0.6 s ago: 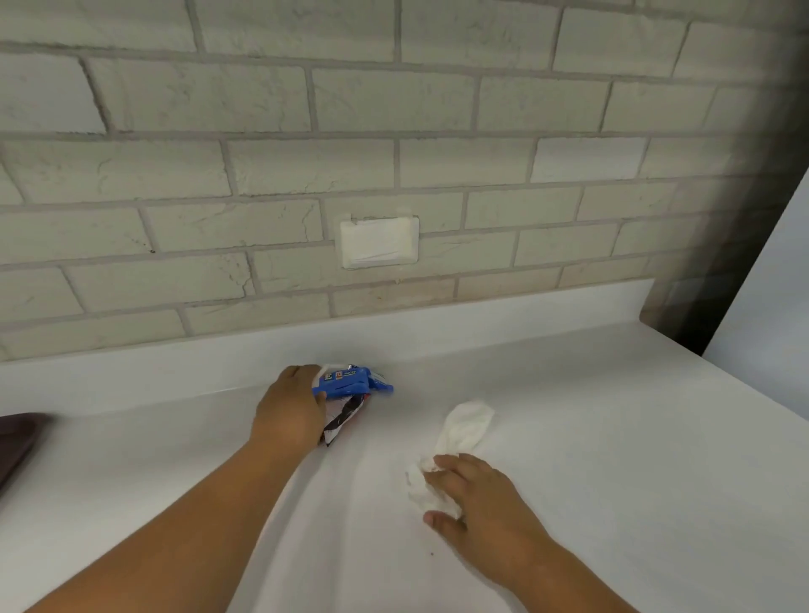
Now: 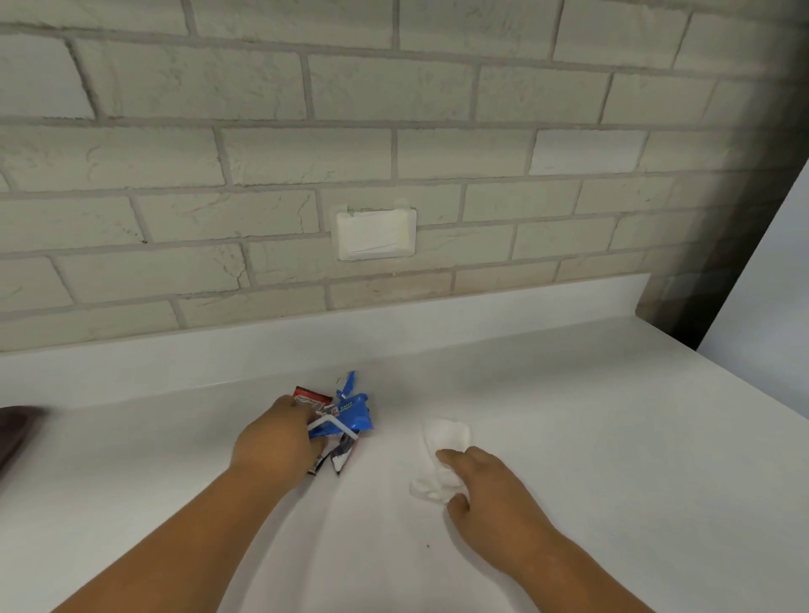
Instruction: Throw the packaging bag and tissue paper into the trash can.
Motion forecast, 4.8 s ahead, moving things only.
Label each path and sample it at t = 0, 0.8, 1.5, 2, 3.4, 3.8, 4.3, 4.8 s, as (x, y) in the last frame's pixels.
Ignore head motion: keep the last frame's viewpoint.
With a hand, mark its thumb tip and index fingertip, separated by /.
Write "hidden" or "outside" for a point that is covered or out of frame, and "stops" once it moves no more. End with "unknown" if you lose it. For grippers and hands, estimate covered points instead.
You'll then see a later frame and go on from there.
blue snack wrapper with white straw: (341, 415) (265, 395) (339, 471) (419, 550) outside outside outside outside
red and silver packaging bag: (331, 445) (310, 443) (372, 498) outside outside outside outside outside
crumpled white tissue: (441, 458) (386, 416) (399, 453) (552, 577) outside outside outside outside
left hand: (325, 426)/(317, 416) (260, 418)/(251, 419) (339, 501)/(333, 495) (424, 574)/(407, 576) outside outside outside outside
right hand: (449, 483)/(431, 442) (368, 442)/(385, 432) (389, 482)/(397, 451) outside/(551, 579) outside outside outside outside

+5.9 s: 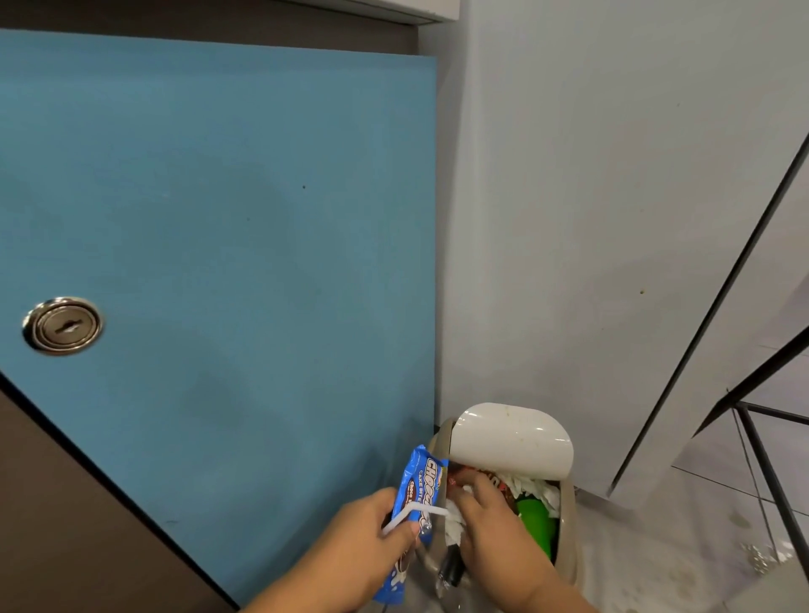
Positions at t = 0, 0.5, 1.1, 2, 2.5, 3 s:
blue snack wrapper with white straw: (415, 508) (424, 507) (500, 497) (464, 519) (461, 500) (461, 495)
red and silver packaging bag: (487, 485) (480, 480) (470, 475) stops
left hand: (417, 520)/(420, 518) (428, 504)/(434, 489) (498, 508)/(509, 515) (437, 524)/(440, 505) (462, 511)/(478, 490) (461, 515)/(470, 481)
right hand: (456, 534)/(433, 490) (450, 520)/(440, 507) (485, 504)/(480, 487) (475, 532)/(454, 503) (453, 550)/(448, 501) (468, 565)/(466, 530)

